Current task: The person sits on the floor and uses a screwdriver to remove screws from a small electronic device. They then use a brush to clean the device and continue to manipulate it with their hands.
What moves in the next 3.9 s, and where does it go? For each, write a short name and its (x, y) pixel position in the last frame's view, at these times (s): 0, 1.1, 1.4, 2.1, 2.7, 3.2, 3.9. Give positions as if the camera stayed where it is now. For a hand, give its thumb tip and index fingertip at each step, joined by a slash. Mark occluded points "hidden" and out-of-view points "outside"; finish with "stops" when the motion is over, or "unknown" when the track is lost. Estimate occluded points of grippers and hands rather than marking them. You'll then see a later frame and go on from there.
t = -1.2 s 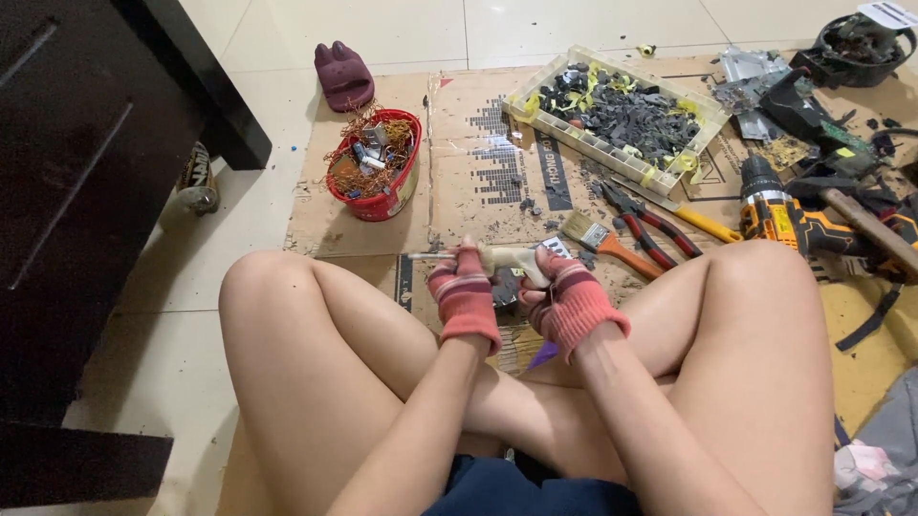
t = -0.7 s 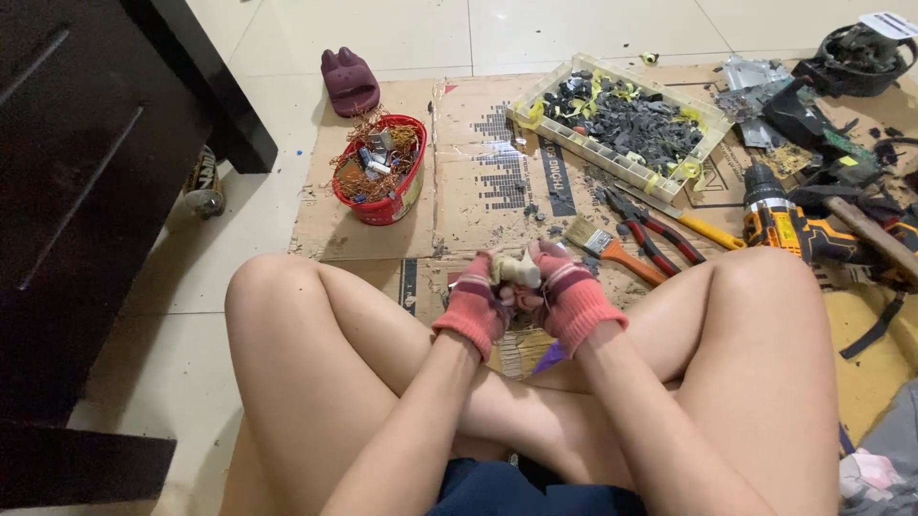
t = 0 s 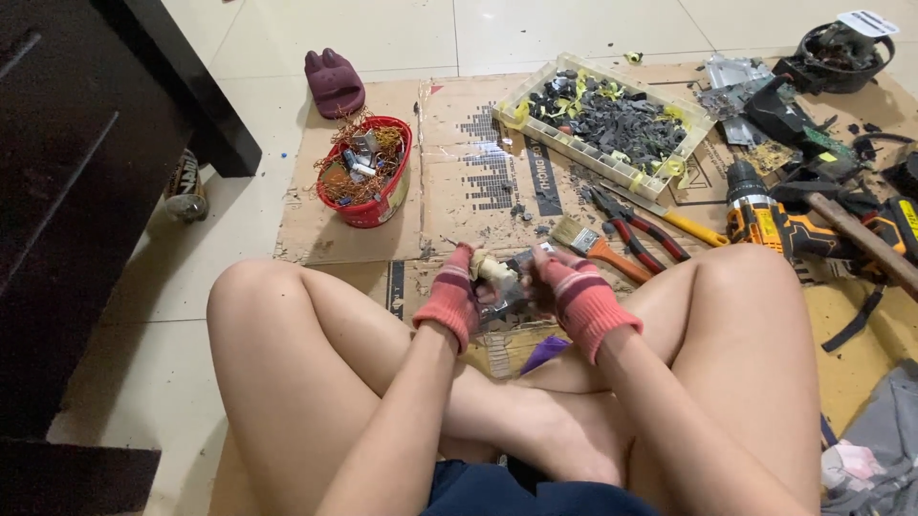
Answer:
screwdriver with cream handle: (493, 271) (518, 271) (591, 240) (577, 267) (541, 258) (548, 267) (545, 265)
left hand: (463, 242)/(470, 264) (540, 270)/(529, 239) (511, 274)/(489, 258) (544, 291)/(511, 255) (544, 277)/(509, 254) (539, 287)/(508, 254) (537, 289)/(507, 252)
right hand: (527, 247)/(532, 256) (512, 284)/(522, 263) (600, 255)/(597, 238) (569, 272)/(566, 269) (535, 253)/(539, 251) (552, 254)/(559, 251) (548, 274)/(555, 269)

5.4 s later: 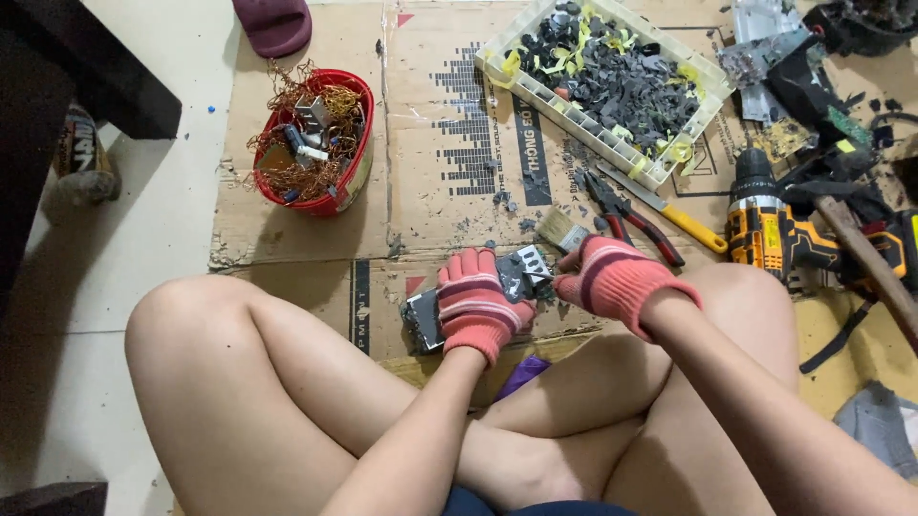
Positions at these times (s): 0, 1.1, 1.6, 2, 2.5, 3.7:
screwdriver with cream handle: (556, 278) (525, 293) (519, 289) (577, 273) (550, 278) (524, 286)
right hand: (555, 285)/(557, 271) (510, 321)/(523, 316) (512, 302)/(521, 296) (566, 284)/(574, 276) (549, 286)/(549, 271) (521, 294)/(526, 287)

